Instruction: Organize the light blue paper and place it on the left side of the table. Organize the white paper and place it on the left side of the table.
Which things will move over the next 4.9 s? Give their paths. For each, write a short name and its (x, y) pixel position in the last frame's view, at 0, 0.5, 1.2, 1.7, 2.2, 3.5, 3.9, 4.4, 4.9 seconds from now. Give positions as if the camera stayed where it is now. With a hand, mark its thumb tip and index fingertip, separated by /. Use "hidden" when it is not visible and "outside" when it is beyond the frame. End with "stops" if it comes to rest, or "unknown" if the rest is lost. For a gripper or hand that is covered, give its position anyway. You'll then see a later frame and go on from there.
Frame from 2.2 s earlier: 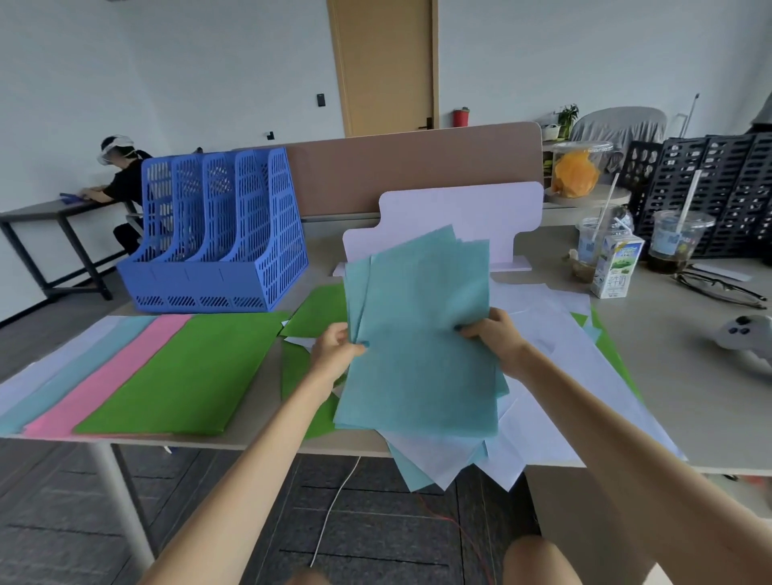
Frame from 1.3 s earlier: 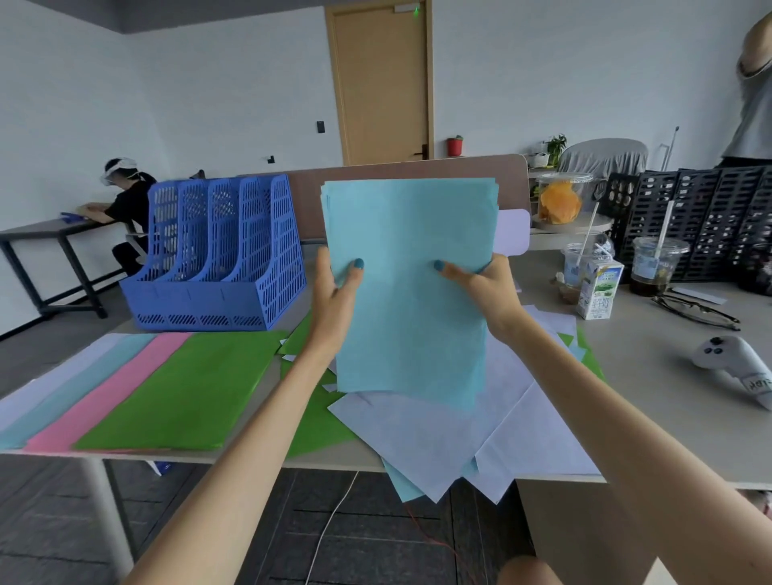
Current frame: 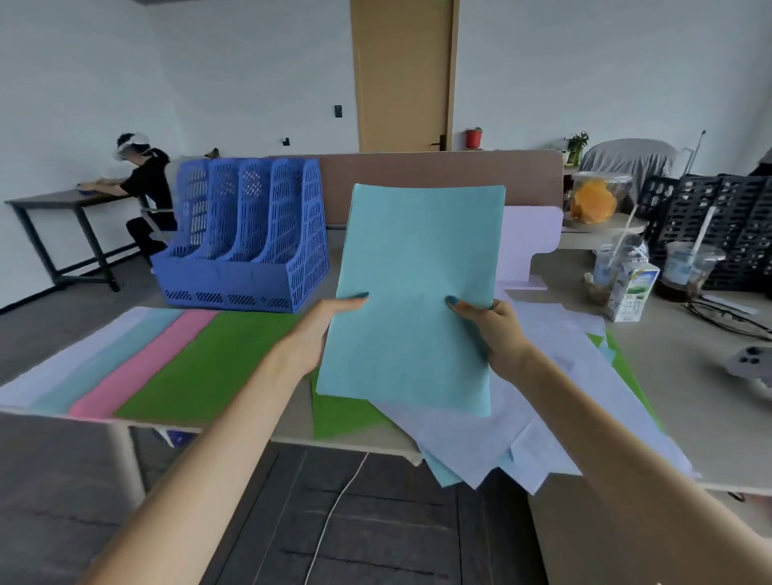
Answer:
light blue paper stack: (414, 298) (335, 335) (207, 341) (100, 347) (69, 355) (158, 358) (171, 364) (140, 363) (130, 348)
pink paper stack: (147, 362) (147, 362) (147, 362) (147, 362) (147, 362) (203, 323) (193, 326) (157, 353) (154, 360)
left hand: (373, 304)/(382, 305) (289, 344)/(281, 342) (138, 359)/(148, 353) (11, 358)/(14, 354) outside (76, 361)/(78, 357) (98, 362)/(101, 352) (84, 365)/(95, 357) (106, 382)/(121, 381)
right hand: (448, 304)/(447, 304) (360, 334)/(359, 331) (212, 341)/(215, 333) (148, 363)/(134, 359) (60, 408)/(113, 373) (192, 346)/(180, 348) (181, 353)/(170, 356) (127, 400)/(127, 376) (122, 398)/(130, 384)

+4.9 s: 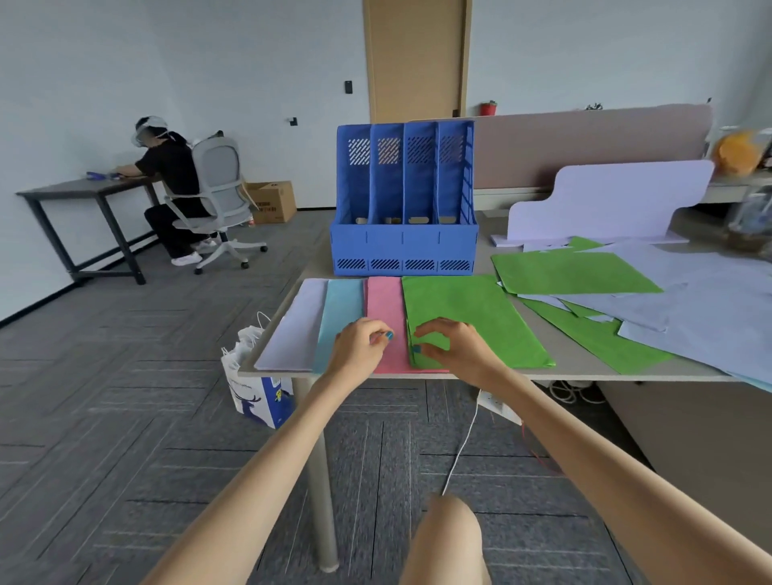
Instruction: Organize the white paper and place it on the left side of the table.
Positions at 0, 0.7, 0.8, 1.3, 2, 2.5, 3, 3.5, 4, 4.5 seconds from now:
white paper stack: (700, 316) (700, 316) (700, 316) (700, 316) outside outside outside outside outside outside
green paper sheet: (571, 273) (571, 273) (571, 273) (571, 273) (571, 273) (620, 296) (612, 287) (622, 278) stops
left hand: (384, 336)/(392, 334) (551, 306)/(559, 306) (564, 306)/(573, 305) (606, 308)/(608, 306) (668, 311)/(669, 304) (713, 322)/(701, 312) (651, 301)/(635, 292) (671, 310)/(678, 294) (653, 305)/(642, 293) (669, 304)/(651, 306)
right hand: (420, 347)/(415, 335) (616, 322)/(604, 316) (641, 318)/(627, 312) (717, 313)/(724, 308) outside outside outside (717, 315)/(708, 284) (771, 304)/(768, 326) outside

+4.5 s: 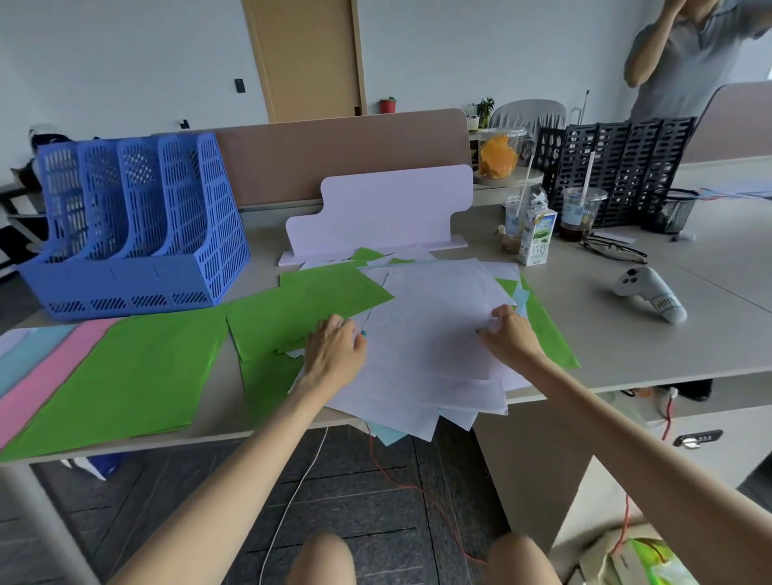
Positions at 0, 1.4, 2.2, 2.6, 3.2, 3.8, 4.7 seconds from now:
white paper stack: (428, 341) (440, 341) (415, 373) (413, 376) (427, 359) (407, 348) (417, 339)
left hand: (357, 331)/(353, 332) (373, 327)/(369, 313) (371, 358)/(371, 335) (374, 360)/(370, 337) (319, 359)/(326, 349) (318, 364)/(314, 363) (339, 361)/(344, 349)
right hand: (483, 331)/(494, 314) (489, 308)/(490, 314) (424, 317)/(438, 308) (409, 333)/(428, 322) (458, 318)/(470, 318) (459, 343)/(468, 337) (480, 317)/(488, 324)

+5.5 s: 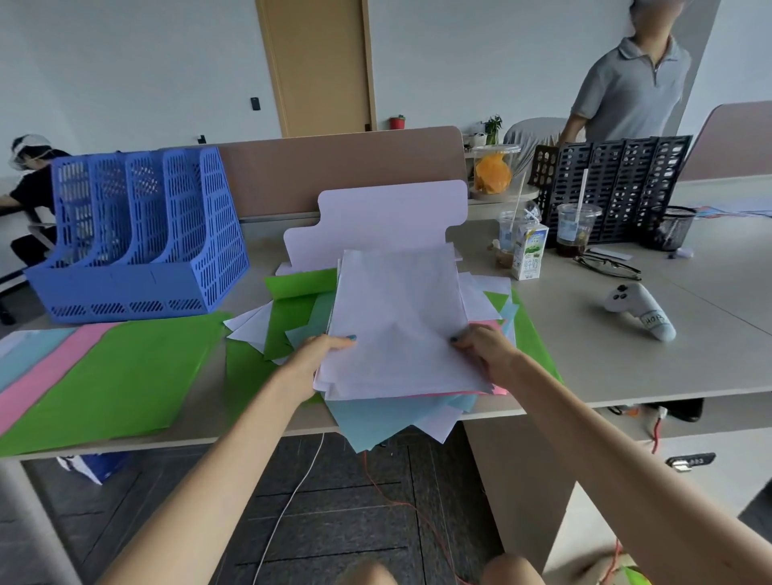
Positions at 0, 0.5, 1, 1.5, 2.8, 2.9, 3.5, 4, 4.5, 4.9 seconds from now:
white paper stack: (398, 326) (390, 315) (396, 322) (398, 320) (383, 328) (386, 328) (384, 341) (391, 342) (400, 320) (397, 313)
left hand: (358, 345)/(358, 342) (349, 326)/(343, 319) (360, 328)/(356, 325) (360, 326)/(356, 320) (372, 359)/(375, 351) (376, 361)/(376, 346) (332, 369)/(338, 360) (353, 342)/(362, 345) (364, 337)/(360, 329) (365, 318)/(359, 312)
right hand: (457, 350)/(451, 342) (472, 316)/(473, 303) (467, 305)/(498, 289) (467, 287)/(474, 293) (447, 351)/(430, 351) (448, 350)/(428, 348) (454, 325)/(449, 332) (452, 358)/(438, 342) (435, 301)/(430, 295) (427, 293)/(428, 288)

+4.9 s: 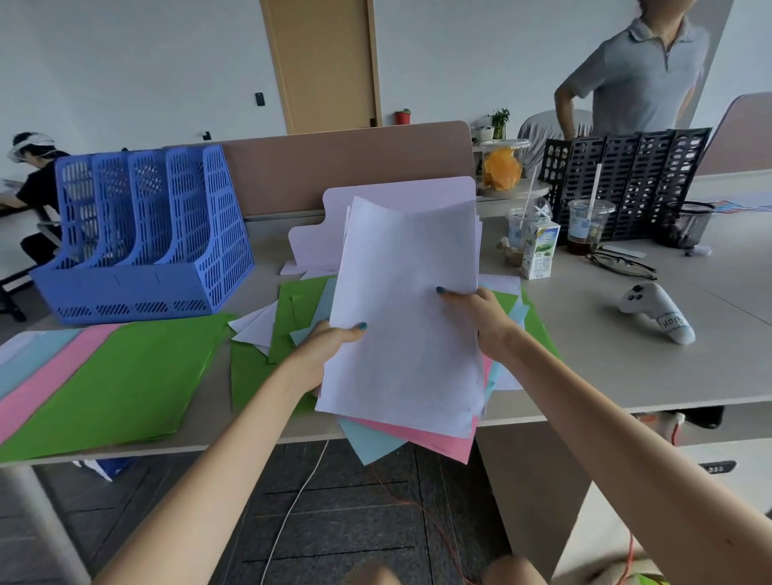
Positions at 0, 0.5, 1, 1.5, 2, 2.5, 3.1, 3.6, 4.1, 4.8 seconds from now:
white paper stack: (404, 316) (429, 296) (442, 305) (438, 304) (433, 289) (419, 242) (394, 237) (403, 340) (405, 345) (409, 262)
left hand: (372, 322)/(366, 315) (398, 295)/(372, 297) (410, 306)/(387, 306) (409, 307)/(382, 306) (410, 294)/(385, 298) (390, 257)/(379, 259) (358, 259)/(358, 255) (362, 338)/(345, 330) (353, 343)/(362, 333) (356, 276)/(341, 264)
right hand: (436, 295)/(437, 290) (510, 305)/(501, 300) (501, 297)/(520, 280) (493, 268)/(509, 267) (503, 235)/(504, 251) (487, 167)/(503, 189) (449, 195)/(474, 185) (450, 299)/(436, 308) (448, 332)/(442, 325) (435, 267)/(437, 257)

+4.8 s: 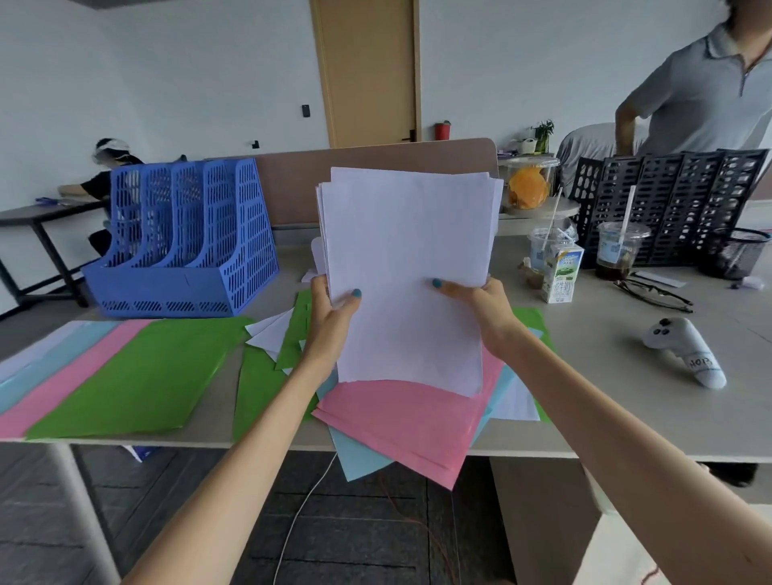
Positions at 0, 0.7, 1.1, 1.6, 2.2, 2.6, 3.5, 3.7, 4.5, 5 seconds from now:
light blue paper stack: (51, 364) (51, 364) (51, 364) (51, 364) (51, 364) (51, 364) (51, 364) (51, 364) (97, 331) (112, 325)
white paper stack: (410, 281) (410, 284) (399, 285) (294, 301) (171, 319) (94, 336) outside outside outside outside
left hand: (356, 293)/(344, 280) (345, 268)/(346, 265) (332, 288)/(326, 300) (238, 302)/(247, 297) (116, 347)/(137, 345) (42, 363)/(64, 353) outside outside outside outside
right hand: (434, 288)/(439, 278) (437, 291)/(441, 275) (432, 312)/(432, 314) (330, 317)/(328, 315) (205, 327)/(205, 329) (125, 343)/(127, 343) outside outside (46, 365)/(38, 376) (59, 355)/(55, 363)

